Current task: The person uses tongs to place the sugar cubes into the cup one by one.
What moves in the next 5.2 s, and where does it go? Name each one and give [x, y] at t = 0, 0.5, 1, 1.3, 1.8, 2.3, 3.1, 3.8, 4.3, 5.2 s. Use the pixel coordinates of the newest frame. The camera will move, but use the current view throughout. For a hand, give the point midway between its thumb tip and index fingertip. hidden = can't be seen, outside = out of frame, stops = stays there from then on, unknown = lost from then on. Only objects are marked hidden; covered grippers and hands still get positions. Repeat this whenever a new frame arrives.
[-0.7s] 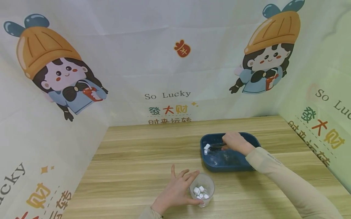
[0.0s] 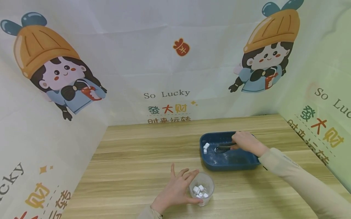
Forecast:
metal tongs: [227, 147] [234, 150] [240, 154] [245, 156] [248, 165] [242, 170] [224, 175] [223, 176] [226, 175] [242, 158]
white sugar cube: [216, 149] [220, 151] [225, 155] [228, 157] [230, 165] [221, 171] [205, 178] hidden hidden hidden
right hand: [226, 146] [231, 149] [238, 152] [243, 154] [248, 162] [241, 167] [224, 170] [224, 171] [226, 171] [239, 154]

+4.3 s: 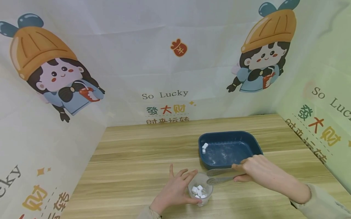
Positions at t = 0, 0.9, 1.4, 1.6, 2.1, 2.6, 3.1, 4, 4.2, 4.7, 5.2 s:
metal tongs: [225, 175] [240, 158] [243, 147] [242, 145] [242, 142] [237, 140] [228, 142] [215, 148] [214, 148] [214, 148] [217, 149]
right hand: [224, 171] [238, 154] [240, 146] [239, 144] [239, 141] [233, 140] [224, 141] [213, 147] [212, 147] [213, 147] [217, 147]

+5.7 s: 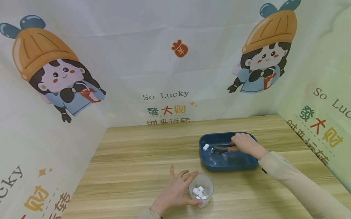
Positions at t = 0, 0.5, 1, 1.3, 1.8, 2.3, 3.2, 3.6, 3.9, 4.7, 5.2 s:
metal tongs: [224, 148] [231, 148] [236, 151] [238, 155] [237, 166] [229, 173] [220, 175] [219, 175] [221, 175] [230, 164] [233, 152]
white sugar cube: [213, 150] [218, 149] [221, 151] [223, 155] [218, 167] [209, 176] hidden hidden hidden hidden hidden
right hand: [224, 148] [228, 146] [234, 150] [236, 153] [237, 163] [229, 171] [221, 171] [220, 171] [222, 172] [228, 160] [231, 150]

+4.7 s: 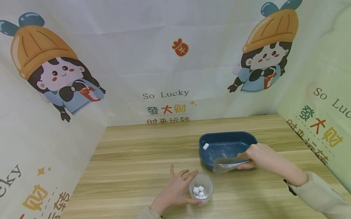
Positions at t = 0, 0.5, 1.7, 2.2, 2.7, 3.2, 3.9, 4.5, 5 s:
metal tongs: [230, 164] [234, 152] [227, 142] [225, 140] [221, 140] [218, 141] [217, 143] [220, 146] [226, 152]
white sugar cube: [207, 145] [207, 145] [207, 145] [207, 145] [207, 145] [207, 145] [207, 146] [211, 148] [215, 154]
right hand: [229, 160] [231, 150] [224, 141] [223, 141] [217, 138] [215, 140] [214, 141] [219, 144] [225, 151]

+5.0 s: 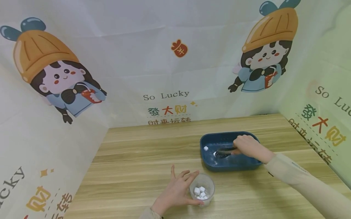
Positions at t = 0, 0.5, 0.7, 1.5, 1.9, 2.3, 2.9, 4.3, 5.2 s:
metal tongs: [227, 152] [235, 153] [239, 156] [240, 176] [229, 178] [220, 174] [219, 175] [238, 172] [243, 150]
white sugar cube: [215, 154] [219, 154] [222, 156] [218, 178] [208, 180] [200, 178] hidden hidden hidden
right hand: [226, 151] [235, 153] [239, 154] [239, 172] [230, 172] [221, 169] [220, 169] [236, 169] [240, 149]

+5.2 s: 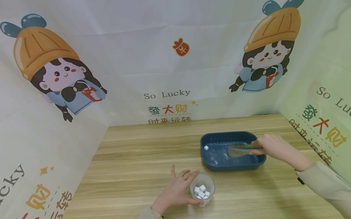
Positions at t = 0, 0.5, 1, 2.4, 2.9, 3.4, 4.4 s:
metal tongs: [243, 150] [240, 143] [235, 140] [218, 143] [216, 144] [217, 145] [235, 143]
white sugar cube: [206, 148] [206, 148] [206, 148] [206, 148] [206, 147] [207, 148] [223, 145]
right hand: [241, 149] [236, 142] [232, 140] [216, 142] [214, 143] [216, 144] [235, 145]

